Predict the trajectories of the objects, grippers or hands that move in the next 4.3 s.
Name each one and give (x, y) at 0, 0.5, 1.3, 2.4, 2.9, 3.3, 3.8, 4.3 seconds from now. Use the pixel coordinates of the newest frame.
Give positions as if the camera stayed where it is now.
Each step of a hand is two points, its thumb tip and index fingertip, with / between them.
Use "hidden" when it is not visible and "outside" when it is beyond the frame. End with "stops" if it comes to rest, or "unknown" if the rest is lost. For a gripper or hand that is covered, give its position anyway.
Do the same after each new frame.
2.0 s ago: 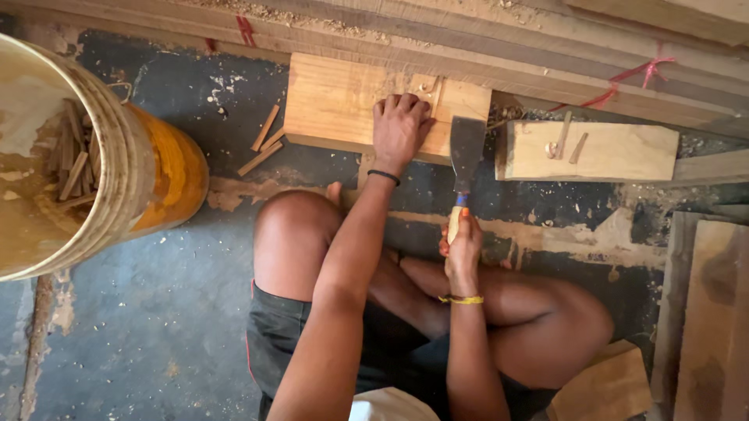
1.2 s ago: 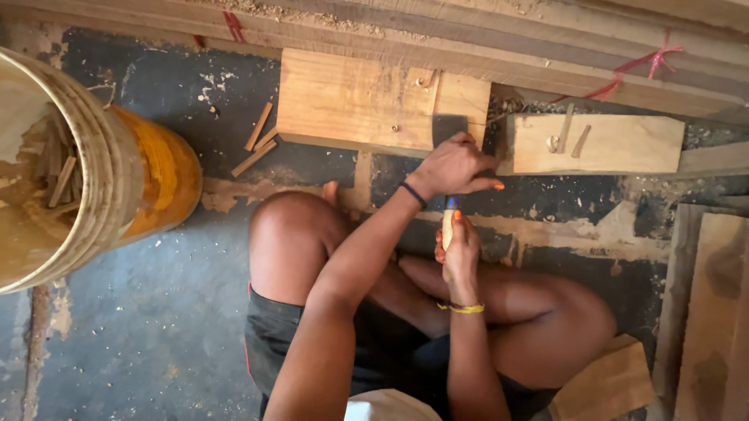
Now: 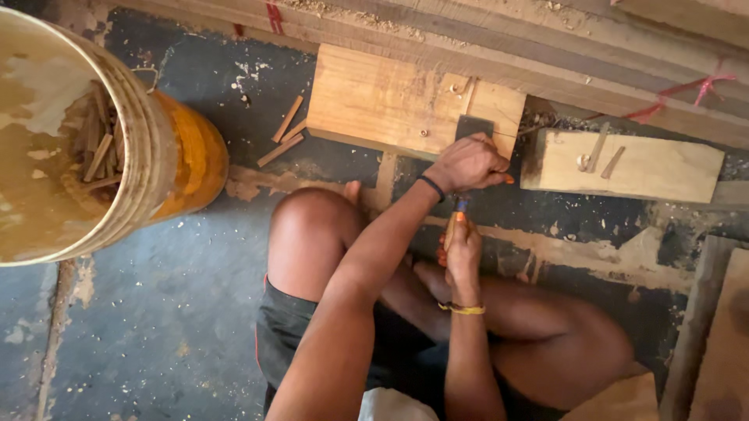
wide-blade chisel with wooden handle: (463, 193) (464, 178) (472, 153) (533, 204) (551, 217) (626, 251) (619, 248) (617, 250)
thin pale wooden stick: (468, 97) (468, 97) hidden (462, 98) (499, 105) (549, 145) (600, 150) (605, 165)
left hand: (507, 182)/(489, 175) (511, 168)/(494, 164) (522, 137)/(516, 130) (463, 118)/(451, 113) (477, 117)/(471, 111) (539, 156)/(528, 153) (604, 170)/(588, 157) (470, 194)/(462, 189)
right hand: (462, 215)/(450, 226) (463, 200)/(449, 212) (471, 174)/(457, 183) (537, 233)/(514, 238) (550, 250)/(525, 249) (616, 291)/(582, 277) (606, 281)/(580, 270) (593, 273)/(576, 267)

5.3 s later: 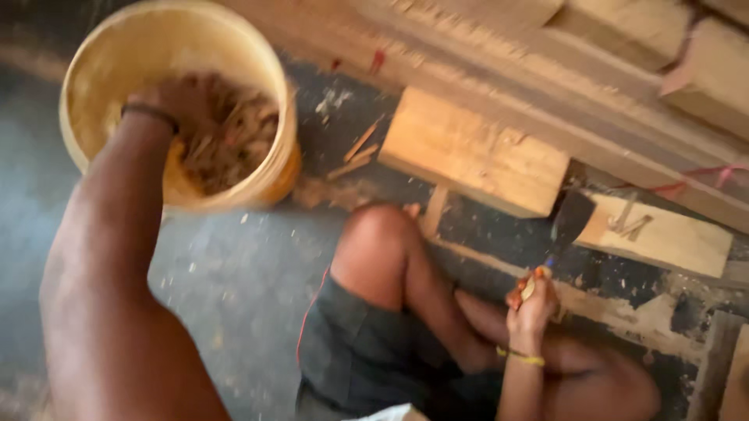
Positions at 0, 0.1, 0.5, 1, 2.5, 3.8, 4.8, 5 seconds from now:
wide-blade chisel with wooden handle: (556, 249) (539, 246) (519, 244) (530, 246) (541, 256) (512, 258) (553, 210) (491, 180)
handful of short wooden sticks: hidden hidden hidden (198, 139) (335, 159) (337, 156) (328, 150) (320, 152)
yellow plastic bucket: (185, 111) (185, 111) (185, 111) (185, 111) (178, 147) (172, 166) stops
left hand: (227, 132)/(217, 69) (214, 139)/(197, 78) (238, 166)/(216, 121) (218, 162)/(209, 126) (341, 149)/(339, 140) (345, 176)/(337, 172) (328, 170)/(325, 170) (328, 168)/(324, 170)
right hand: (538, 271)/(531, 274) (523, 267)/(517, 268) (506, 273)/(500, 274) (512, 273)/(505, 274) (530, 281)/(519, 283) (500, 283)/(497, 284) (539, 230)/(546, 234) (484, 206)/(496, 207)

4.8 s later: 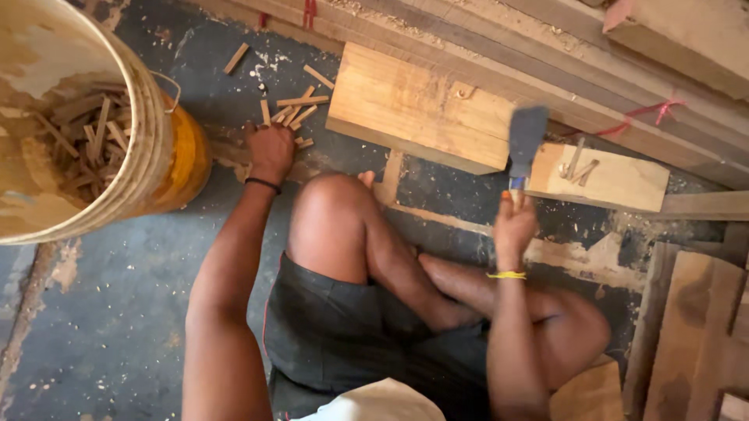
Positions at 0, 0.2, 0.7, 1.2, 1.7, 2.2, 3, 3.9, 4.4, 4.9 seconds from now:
wide-blade chisel with wooden handle: (520, 172) (459, 145) (533, 177) (492, 193) (473, 191) (473, 193) (477, 192) (475, 199) (471, 196) (470, 193)
thin tan wooden stick: hidden hidden hidden (457, 113) (458, 101) (459, 92) (467, 103) stops
handful of short wooden sticks: (284, 119) (276, 122) (278, 120) (270, 137) stops
left hand: (287, 141)/(284, 142) (287, 139)/(283, 142) (284, 134)/(280, 129) (450, 120)/(458, 116) (463, 121)/(470, 116) (466, 127)/(459, 87) (461, 129)/(468, 102) (520, 194)/(519, 172) (514, 189)/(495, 185) (514, 187)/(493, 184)
right hand: (506, 193)/(513, 196) (453, 172)/(465, 172) (522, 196)/(533, 199) (481, 214)/(482, 223) (462, 213)/(464, 222) (463, 214)/(460, 222) (469, 211)/(464, 223) (481, 221)/(468, 228) stops

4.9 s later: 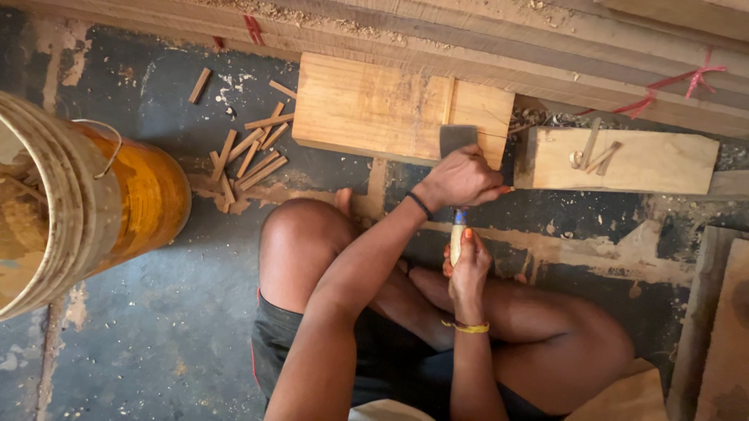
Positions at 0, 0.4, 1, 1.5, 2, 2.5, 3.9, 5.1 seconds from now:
wide-blade chisel with wooden handle: (459, 200) (460, 198) (460, 200) (457, 200) (451, 191) (450, 179) (483, 173) (458, 196)
left hand: (506, 193)/(482, 189) (506, 191)/(483, 188) (507, 192)/(485, 190) (506, 191)/(479, 185) (496, 183)/(476, 176) (496, 171)/(469, 165) (540, 170)/(515, 160) (504, 183)/(487, 178)
right hand: (471, 231)/(455, 237) (470, 230)/(455, 236) (471, 232)/(455, 237) (467, 231)/(452, 236) (453, 221)/(440, 228) (451, 211)/(437, 220) (491, 203)/(469, 202) (471, 224)/(457, 228)

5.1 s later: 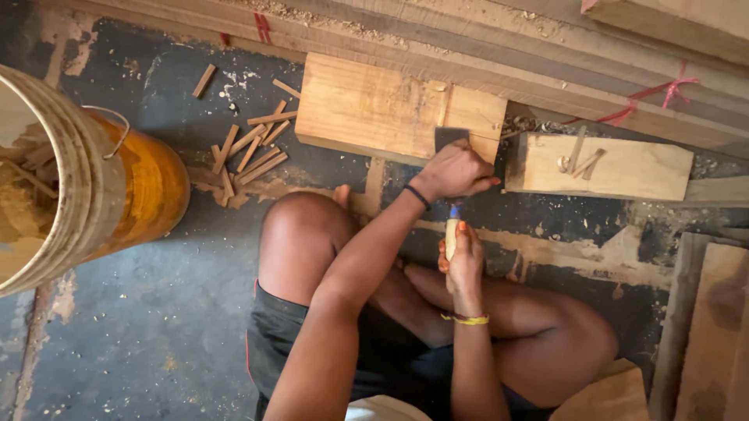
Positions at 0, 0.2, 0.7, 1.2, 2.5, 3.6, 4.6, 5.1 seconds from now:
wide-blade chisel with wooden handle: (453, 196) (455, 196) (456, 194) (454, 193) (450, 175) (475, 154) (474, 181) (474, 180)
left hand: (497, 184)/(480, 179) (498, 185)/(477, 180) (500, 183)/(480, 179) (495, 178)/(480, 176) (494, 157)/(475, 157) (485, 150)/(481, 140) (444, 131)/(440, 107) (441, 126)/(435, 105)
right hand: (465, 224)/(451, 228) (465, 224)/(452, 230) (467, 223)/(453, 228) (463, 222)/(450, 230) (448, 204)/(437, 213) (482, 184)/(462, 187) (475, 204)/(460, 209) (477, 206)/(463, 211)

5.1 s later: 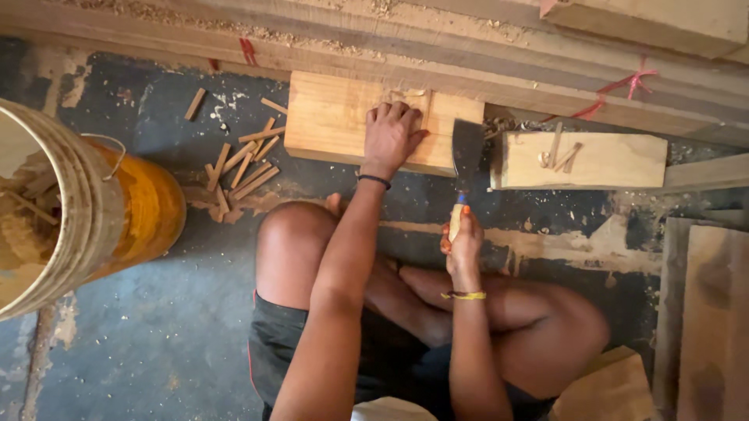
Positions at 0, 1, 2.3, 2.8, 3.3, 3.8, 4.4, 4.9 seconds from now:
wide-blade chisel with wooden handle: (462, 185) (441, 199) (433, 192) (439, 168) (443, 155) (446, 165) (449, 196) (447, 196)
left hand: (426, 135)/(419, 116) (482, 190)/(465, 183) (470, 177)/(459, 172) (474, 152)/(460, 147) (477, 138)/(467, 133) (489, 161)/(471, 155) (488, 187)/(473, 183) (484, 183)/(468, 178)
right hand: (468, 209)/(454, 215) (448, 223)/(437, 232) (435, 216)/(425, 227) (438, 195)/(426, 205) (442, 186)/(430, 196) (453, 186)/(439, 198) (460, 222)/(449, 230) (457, 221)/(445, 229)

